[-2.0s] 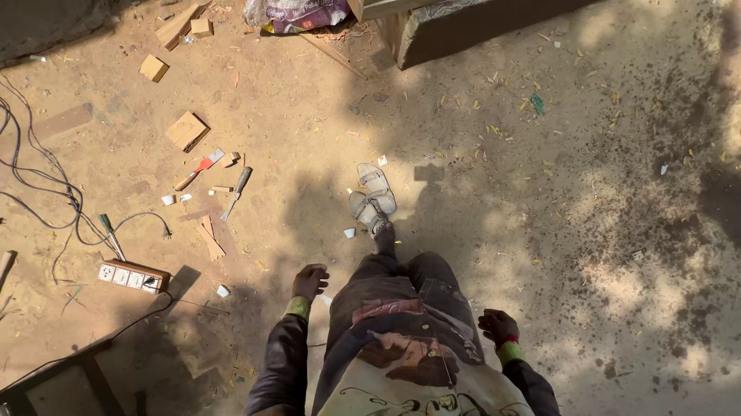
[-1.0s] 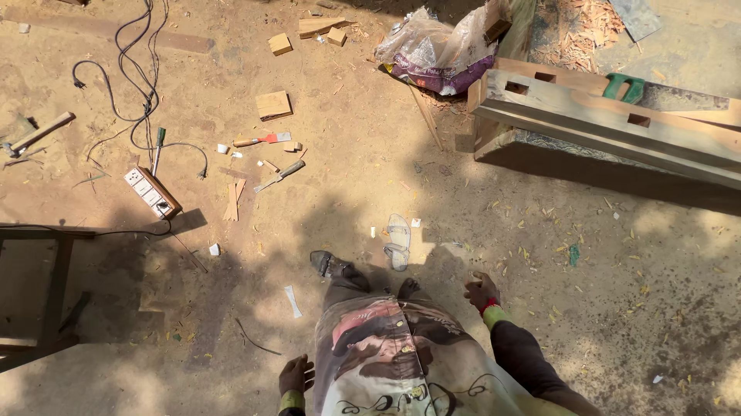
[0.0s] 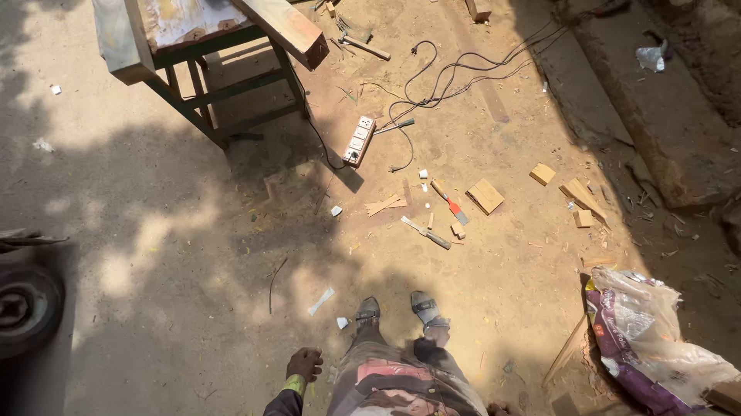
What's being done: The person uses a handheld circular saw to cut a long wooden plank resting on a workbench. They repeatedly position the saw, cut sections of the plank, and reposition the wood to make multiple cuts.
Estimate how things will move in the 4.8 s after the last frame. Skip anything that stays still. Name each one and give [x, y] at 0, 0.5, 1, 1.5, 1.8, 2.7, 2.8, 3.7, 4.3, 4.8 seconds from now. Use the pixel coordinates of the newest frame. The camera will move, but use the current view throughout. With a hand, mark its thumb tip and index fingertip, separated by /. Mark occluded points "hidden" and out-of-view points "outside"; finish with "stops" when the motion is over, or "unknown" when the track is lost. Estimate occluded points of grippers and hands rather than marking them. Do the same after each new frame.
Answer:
long wooden plank with reddish edge: [278, 21] [278, 21] [278, 21] [278, 21] [278, 21] outside outside [234, 27] [279, 59] [282, 63]
left hand: [324, 339]/[325, 344] [294, 336]/[299, 342] [222, 307]/[230, 307] [227, 273]/[231, 280] [176, 220]/[178, 219] outside [254, 8]/outside [264, 73]/[286, 39] [288, 81]/[303, 49] [288, 80]/[303, 47]
right hand: [486, 375]/[489, 378] [463, 249]/[465, 251] [355, 226]/[359, 228] [277, 159]/[281, 156] [251, 44]/[258, 39] [251, 35]/[256, 47] [293, 67]/[302, 71] [272, 54]/[270, 81] [288, 10]/[285, 49] [284, 13]/[283, 49]

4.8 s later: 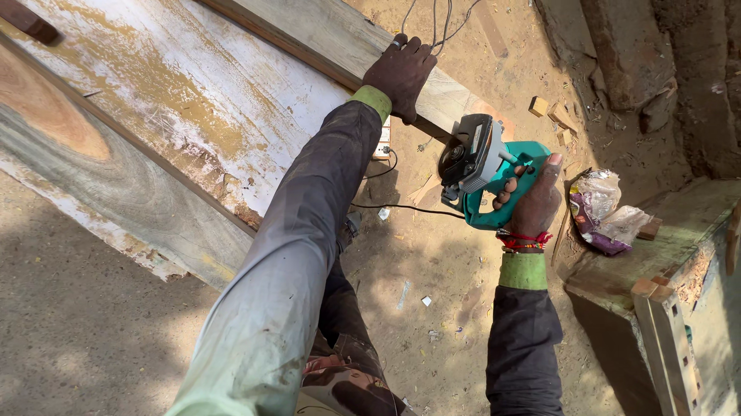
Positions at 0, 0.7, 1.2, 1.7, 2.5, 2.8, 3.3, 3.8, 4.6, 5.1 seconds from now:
teal handheld circular saw: [492, 171] [479, 162] [485, 170] [485, 163] [465, 160] [478, 149] [483, 154] [470, 161] [466, 147] [492, 124]
long wooden plank with reddish edge: [318, 32] [340, 44] [344, 47] [352, 49] [351, 51] [349, 44] [340, 39] [356, 49] [358, 56] [349, 55]
left hand: [405, 118]/[424, 63] [405, 112]/[424, 65] [409, 113]/[426, 61] [409, 113]/[426, 64] [411, 109]/[425, 65] [413, 110]/[426, 61] [408, 103]/[424, 61] [418, 108]/[431, 60] [419, 113]/[430, 64] [413, 113]/[426, 65]
right hand: [565, 157]/[520, 172] [554, 163]/[515, 173] [572, 149]/[530, 168] [573, 144]/[531, 164] [547, 163]/[511, 173] [571, 137]/[530, 153] [576, 134]/[537, 154] [563, 154]/[524, 170] [556, 147]/[519, 159] [587, 91]/[546, 120]

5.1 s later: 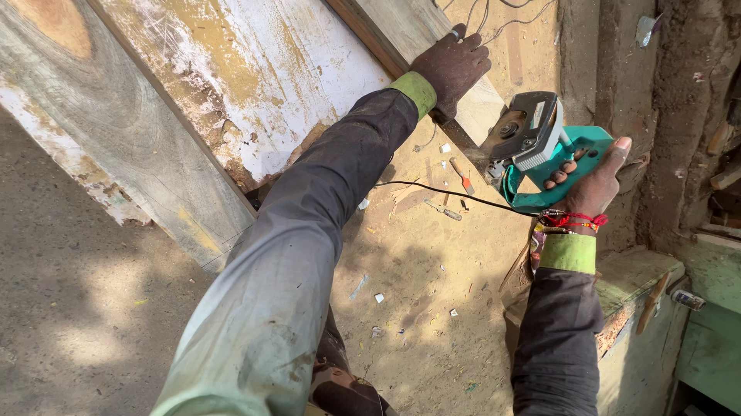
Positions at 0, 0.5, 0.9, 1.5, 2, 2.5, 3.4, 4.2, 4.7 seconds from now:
teal handheld circular saw: [544, 150] [525, 156] [528, 129] [474, 293] [430, 347] [433, 327] hidden [467, 273] [497, 248]
long wooden plank with reddish edge: [394, 25] [348, 1] outside outside outside outside outside outside outside
left hand: [443, 109]/[473, 63] [432, 115]/[469, 63] [427, 114]/[465, 62] [419, 102]/[465, 51] [408, 85]/[459, 27] [400, 74]/[453, 29] [370, 209]/[386, 174] [359, 207]/[374, 179] [255, 262]/[236, 250]
right hand: [633, 141]/[581, 156] [591, 168]/[546, 173] [600, 147]/[552, 148] [513, 326]/[491, 316] [459, 382]/[443, 364] [461, 362]/[444, 347] [489, 261]/[467, 255] [509, 260]/[484, 256] [564, 253]/[512, 243]

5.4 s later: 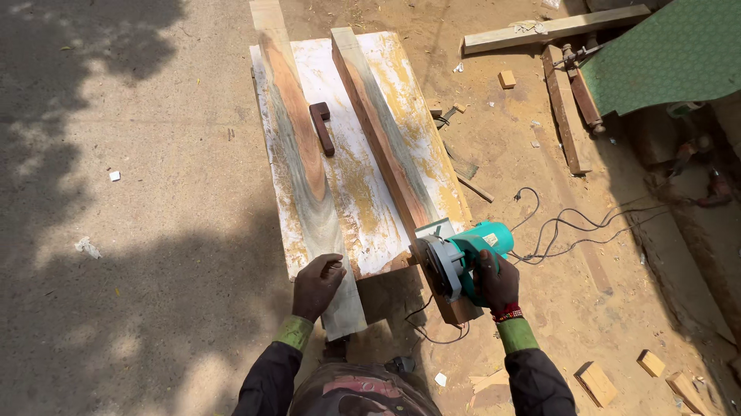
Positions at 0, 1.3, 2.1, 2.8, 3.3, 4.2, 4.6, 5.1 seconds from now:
teal handheld circular saw: [461, 260] [456, 249] [462, 251] [467, 287] [458, 276] [458, 273] [475, 278] [481, 280]
long wooden plank with reddish edge: [394, 162] [392, 176] [421, 219] [392, 235] [392, 238] [390, 230] [379, 216] [379, 216]
long gray plank with oval orange grain: [303, 162] [321, 137] stops
left hand: [344, 270]/[339, 256] [449, 215]/[425, 212] [442, 229]/[437, 212] [448, 246]/[451, 248] [452, 238]/[451, 233] [464, 232]/[463, 221] [486, 250]/[466, 239] [477, 290]/[453, 252]
right hand: [484, 250]/[476, 267] [452, 249]/[453, 250] [478, 244]/[475, 263] [504, 286]/[497, 292] [493, 272]/[487, 284] [497, 277]/[488, 278] [507, 272]/[499, 280] [498, 287]/[496, 295]

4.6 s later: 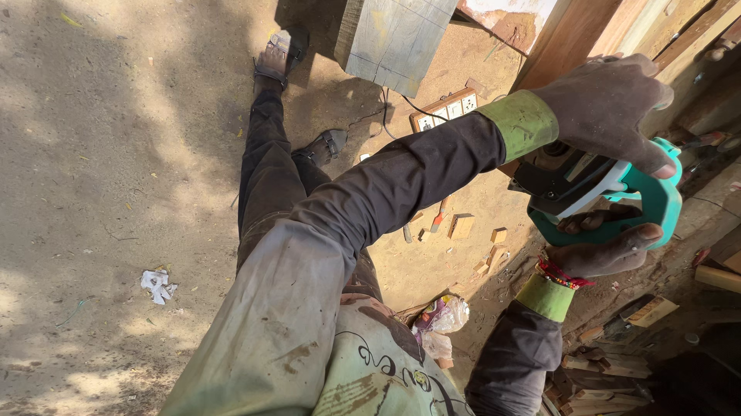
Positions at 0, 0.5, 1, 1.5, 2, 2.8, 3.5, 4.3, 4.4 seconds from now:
teal handheld circular saw: [596, 187] [591, 183] [557, 186] [524, 253] [610, 195] [592, 176] [588, 170] [577, 165] [576, 164]
long wooden plank with reddish edge: [579, 35] [579, 35] outside outside outside outside outside outside outside
left hand: [647, 166]/[625, 118] [584, 199]/[603, 131] [599, 120]/[613, 103] [554, 75]/[609, 63] [555, 71]/[603, 52] [552, 78]/[595, 56] [551, 73]/[596, 56] [557, 69]/[593, 59] [557, 70]/[591, 59]
right hand: [664, 234]/[617, 207] [608, 214]/[581, 203] [544, 210]/[529, 203] [549, 277]/[521, 253] [650, 257]/[607, 216] [636, 226]/[587, 197] [620, 223]/[572, 194] [597, 224]/[557, 194] [596, 223]/[557, 192]

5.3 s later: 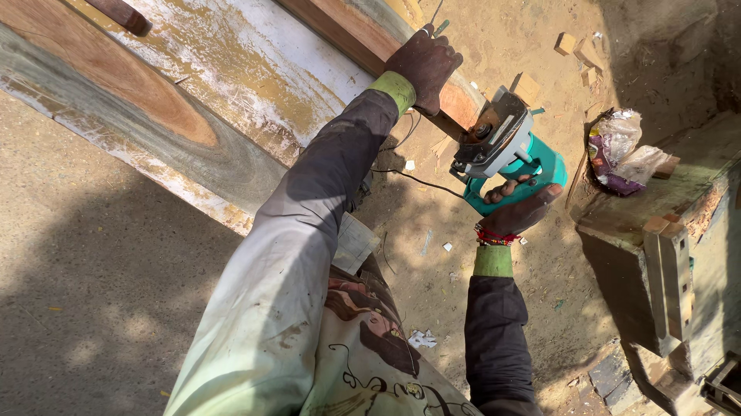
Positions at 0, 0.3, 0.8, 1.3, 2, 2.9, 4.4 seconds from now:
teal handheld circular saw: [507, 156] [509, 147] [529, 101] [606, 201] [496, 266] [477, 264] [474, 265]
long wooden plank with reddish edge: [353, 25] [350, 28] [326, 30] [379, 18] [552, 9] [615, 78] [615, 78]
long gray plank with oval orange grain: [156, 116] [156, 116] [156, 116] [156, 116] [156, 116] [196, 62] [225, 101]
left hand: [429, 105]/[444, 68] [426, 104]/[442, 72] [427, 128]/[427, 69] [387, 157]/[412, 123] [430, 111]/[440, 51] [306, 220]/[342, 186] [356, 194]/[366, 162]
right hand: [563, 191]/[522, 179] [566, 188]/[526, 175] [593, 129]/[549, 116] [672, 247]/[620, 226] [541, 293]/[512, 281] [519, 287]/[491, 276] [517, 283]/[488, 275]

